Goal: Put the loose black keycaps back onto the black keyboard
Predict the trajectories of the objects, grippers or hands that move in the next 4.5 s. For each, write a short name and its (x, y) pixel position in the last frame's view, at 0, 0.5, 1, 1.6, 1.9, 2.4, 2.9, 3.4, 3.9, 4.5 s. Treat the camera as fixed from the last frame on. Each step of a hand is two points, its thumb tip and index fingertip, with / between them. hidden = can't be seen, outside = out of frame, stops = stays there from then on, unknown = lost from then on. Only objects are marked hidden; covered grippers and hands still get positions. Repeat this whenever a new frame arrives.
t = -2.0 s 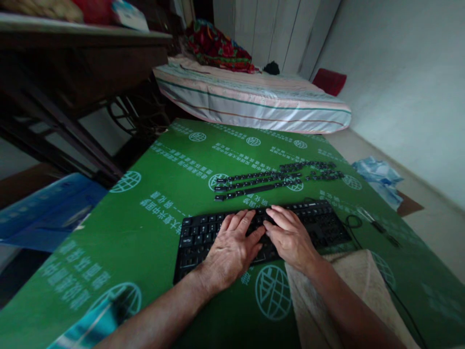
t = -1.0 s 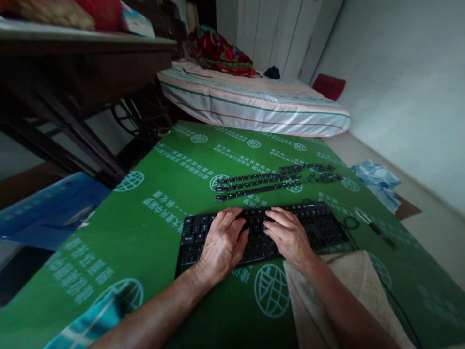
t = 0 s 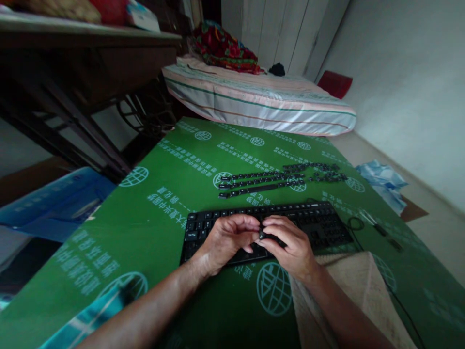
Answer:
small black keycap: (262, 235) (263, 235) (262, 240) (266, 234) (274, 224) (267, 226) (268, 226) stops
left hand: (261, 237)/(259, 226) (263, 240)/(262, 225) (262, 241)/(264, 226) (263, 238)/(262, 227) (250, 226)/(254, 223) (249, 227)/(254, 221) (257, 235)/(268, 226) (257, 235)/(268, 226) (257, 236)/(267, 226) (243, 221)/(249, 213)
right hand: (262, 240)/(261, 235) (260, 241)/(263, 236) (265, 246)/(258, 235) (270, 236)/(266, 232) (276, 225)/(274, 222) (268, 227)/(267, 223) (270, 225)/(267, 223) stops

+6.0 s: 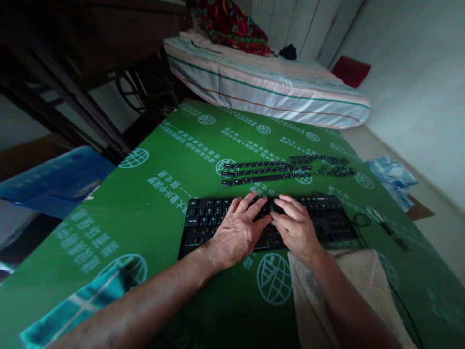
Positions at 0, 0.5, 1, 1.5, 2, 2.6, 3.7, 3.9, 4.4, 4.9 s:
left hand: (262, 227)/(271, 220) (263, 229)/(271, 221) (260, 227)/(271, 220) (261, 227)/(272, 219) (261, 227)/(271, 220) (260, 227)/(271, 219) (265, 230)/(271, 217) (267, 231)/(271, 217) (264, 232)/(267, 229) (271, 257)/(264, 261)
right hand: (275, 219)/(269, 216) (274, 223)/(269, 216) (277, 217)/(269, 216) (275, 217)/(270, 216) (274, 216)/(271, 216) (286, 211)/(278, 210) (293, 207)/(289, 204) stops

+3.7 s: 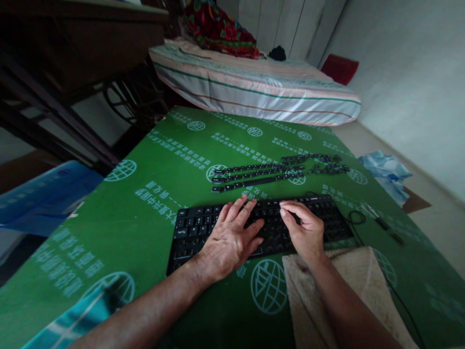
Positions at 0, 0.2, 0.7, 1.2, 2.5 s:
left hand: (258, 237)/(263, 223) (260, 238)/(264, 223) (255, 240)/(258, 237) (263, 265)/(257, 271) (266, 246)/(263, 224)

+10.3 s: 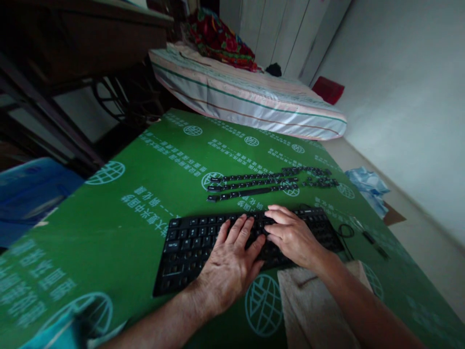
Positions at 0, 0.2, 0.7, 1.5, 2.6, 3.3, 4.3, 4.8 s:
left hand: (264, 260)/(264, 237) (265, 261)/(266, 235) (265, 259)/(266, 234) (266, 257)/(268, 233) (265, 256)/(267, 232) (265, 255)/(267, 233) (259, 252)/(265, 232) (250, 251)/(263, 232)
right hand: (269, 233)/(267, 236) (269, 233)/(267, 236) (269, 233)/(266, 236) (270, 229)/(268, 238) (268, 231)/(267, 237) (282, 229)/(275, 222) (286, 223)/(277, 216) (315, 208)/(314, 203)

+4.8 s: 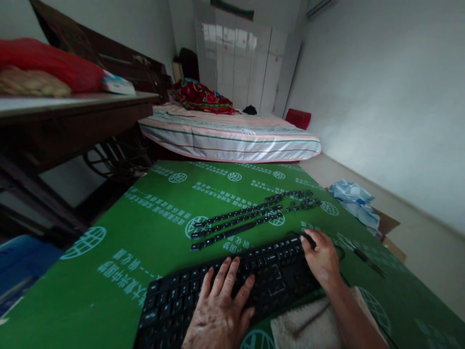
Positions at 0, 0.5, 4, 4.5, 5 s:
right hand: (303, 237)/(302, 231) (302, 239)/(301, 235) (267, 202)/(264, 201) (263, 201)/(262, 197) (260, 206)/(260, 205)

